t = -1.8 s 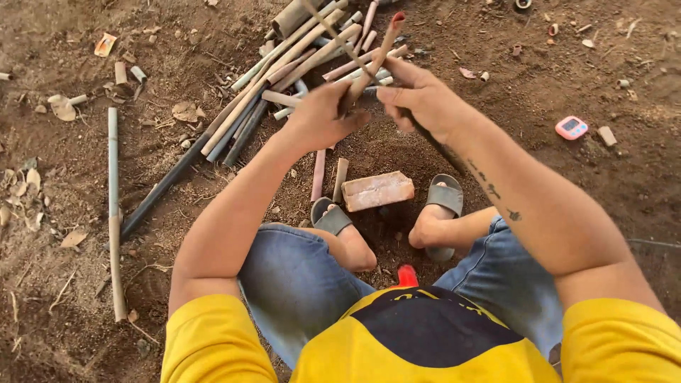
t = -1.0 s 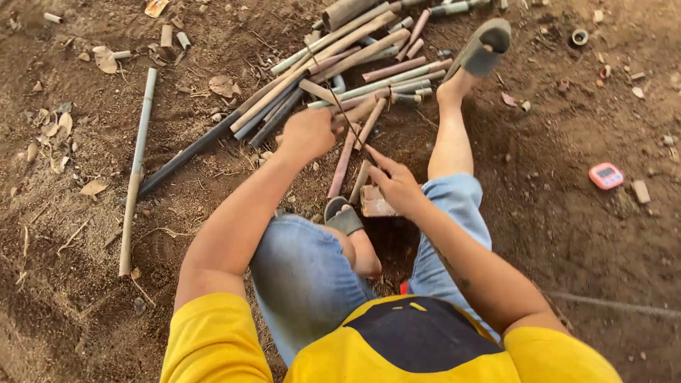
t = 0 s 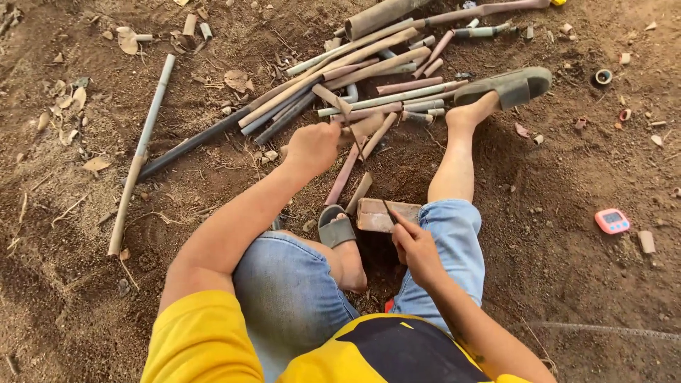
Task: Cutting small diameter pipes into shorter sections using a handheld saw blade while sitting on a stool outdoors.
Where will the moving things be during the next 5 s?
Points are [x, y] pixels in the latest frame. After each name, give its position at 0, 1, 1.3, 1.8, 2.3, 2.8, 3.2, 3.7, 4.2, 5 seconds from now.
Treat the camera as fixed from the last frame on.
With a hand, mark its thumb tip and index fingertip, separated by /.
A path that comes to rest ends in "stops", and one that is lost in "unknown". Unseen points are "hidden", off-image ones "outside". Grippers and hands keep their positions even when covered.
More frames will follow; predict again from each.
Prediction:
thin dark saw blade: [369, 173] [369, 185] [373, 175] [367, 176] [364, 156] [358, 158] [354, 159] [355, 155] [353, 166] [358, 163]
short tan pipe with reddish tip: [340, 135] [339, 134] [348, 131] [334, 136] [338, 130] [332, 135] [333, 142] [329, 132] [321, 132] [335, 146]
left hand: [334, 145]/[331, 141] [334, 149]/[329, 142] [340, 139]/[334, 138] [325, 146]/[326, 140] [333, 137]/[330, 135] [327, 138]/[327, 138] [327, 143]/[325, 146] [342, 137]/[324, 139] [332, 137]/[315, 142] [338, 153]/[332, 144]
right hand: [397, 226]/[391, 209] [388, 223]/[382, 209] [387, 213]/[382, 198] [386, 222]/[376, 209] [389, 214]/[379, 201] [385, 211]/[380, 194] [380, 214]/[375, 197] [383, 219]/[377, 200] [384, 224]/[377, 206] [382, 210]/[380, 191]

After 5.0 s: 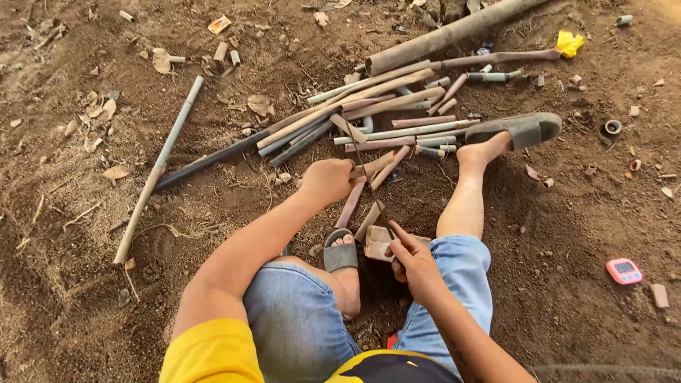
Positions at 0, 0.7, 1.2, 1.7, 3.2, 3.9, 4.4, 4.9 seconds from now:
thin dark saw blade: [372, 191] [377, 214] [368, 211] [363, 205] [379, 218] [375, 219] [374, 222] [371, 196]
left hand: [353, 180]/[348, 171] [369, 168]/[350, 194] [359, 166]/[337, 193] [357, 163]/[338, 192] [376, 164]/[352, 193] [371, 170]/[350, 196] [372, 176]/[347, 203] [373, 196]/[354, 198]
right hand: [394, 240]/[392, 220] [388, 248]/[391, 224] [494, 127]/[493, 123] [491, 125]/[494, 122] [510, 117]/[503, 118] [502, 123]/[496, 124] [403, 202]/[423, 175] [381, 236]/[379, 209]

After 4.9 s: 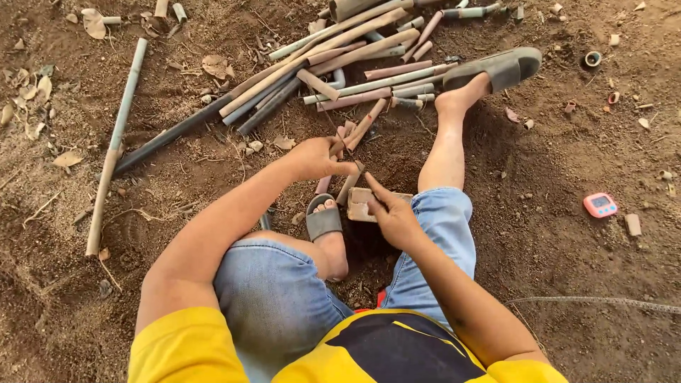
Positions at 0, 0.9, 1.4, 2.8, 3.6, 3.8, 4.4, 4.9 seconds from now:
thin dark saw blade: [355, 162] [357, 148] [349, 160] [343, 149] [347, 162] [359, 171] [358, 172] [363, 166]
short tan pipe with reddish tip: [335, 147] [334, 130] [326, 133] [318, 129] [317, 125] [324, 119] [325, 126] [329, 126]
left hand: [357, 161]/[338, 165] [324, 143]/[321, 143] [320, 147]/[314, 147] [320, 146]/[316, 146] [320, 135]/[313, 128] [330, 132]/[322, 116] [334, 133]/[320, 125] [337, 135]/[326, 131]
right hand: [370, 202]/[365, 174] [381, 203]/[377, 182] [381, 209]/[374, 187] [376, 212]/[369, 191] [379, 219]/[369, 201] [386, 217]/[378, 199] [390, 222]/[381, 205] [396, 220]/[386, 203]

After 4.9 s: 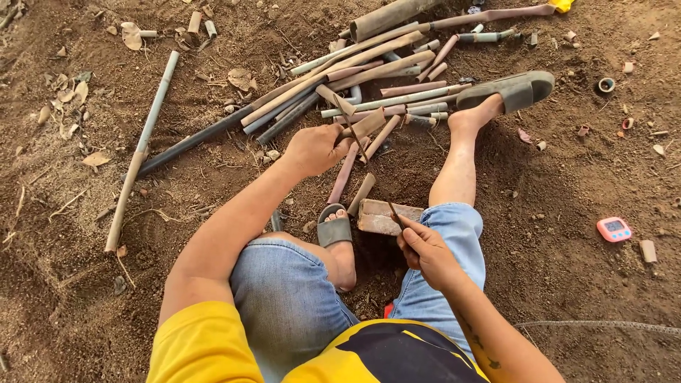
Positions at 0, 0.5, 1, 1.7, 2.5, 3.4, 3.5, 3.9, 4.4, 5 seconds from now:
thin dark saw blade: [373, 176] [362, 173] [356, 171] [363, 169] [359, 167] [353, 177] [353, 177] [357, 170] stops
short tan pipe with reddish tip: [343, 135] [338, 143] [330, 133] [344, 148] [341, 150] [335, 144] stops
left hand: [350, 144]/[340, 140] [333, 147]/[327, 146] [334, 146]/[325, 147] [344, 158]/[338, 157] [340, 154]/[333, 156] [336, 153]/[328, 154] stops
right hand: [403, 230]/[393, 212] [391, 225]/[381, 206] [382, 213]/[373, 194] [384, 223]/[372, 213] [379, 219]/[368, 211] [372, 218]/[360, 210] [370, 219]/[359, 211] [374, 215]/[361, 207] stops

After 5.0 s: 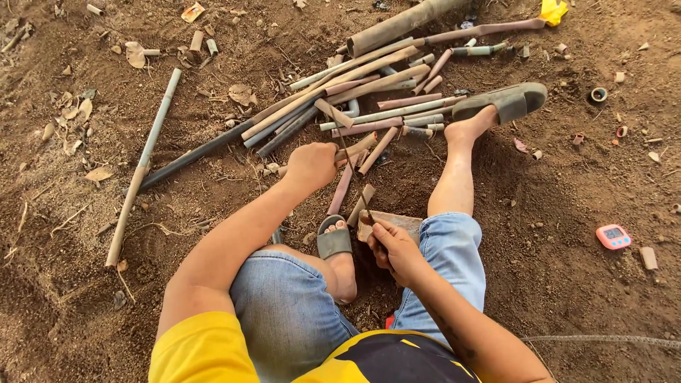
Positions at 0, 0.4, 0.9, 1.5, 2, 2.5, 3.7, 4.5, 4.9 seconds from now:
thin dark saw blade: [355, 179] [351, 179] [352, 173] [353, 177] [358, 172] [349, 171] [353, 182] [349, 188] [349, 193]
short tan pipe with reddish tip: [335, 156] [332, 156] [339, 163] [337, 161] [344, 163] [333, 154] [325, 136] [320, 140] [326, 157]
left hand: [336, 163]/[328, 161] [336, 166]/[329, 167] [338, 171]/[330, 173] [337, 167]/[329, 170] [340, 169]/[334, 170] [338, 164]/[329, 167] [332, 146]/[319, 151] [329, 146]/[319, 147] [331, 164]/[315, 165]

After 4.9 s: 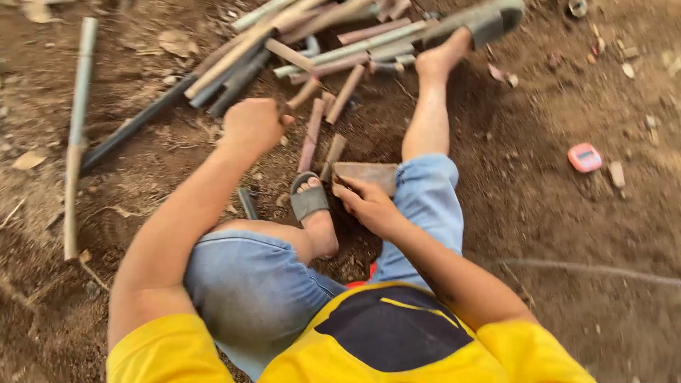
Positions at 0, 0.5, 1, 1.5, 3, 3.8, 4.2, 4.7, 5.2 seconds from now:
thin dark saw blade: [314, 149] [312, 147] [314, 143] [312, 137] [296, 116] [306, 110] [297, 106] [301, 113] [300, 113]
short tan pipe with reddish tip: [282, 111] [274, 104] [270, 101] [283, 110] [282, 112] [293, 112] [287, 106] [294, 121] [295, 124]
left hand: [289, 118]/[272, 122] [277, 117]/[261, 119] [282, 113]/[265, 117] [285, 113]/[273, 119] [288, 119]/[277, 124] [296, 120]/[285, 124] [290, 116]/[281, 122] [295, 128]/[284, 133] [295, 133]/[286, 133]
right hand: [342, 186]/[333, 175] [340, 190]/[333, 165] [344, 189]/[337, 164] [352, 185]/[338, 157] [347, 171]/[332, 142] [345, 164]/[328, 133] [345, 171]/[329, 139] [347, 181]/[330, 149] [344, 177]/[329, 145]

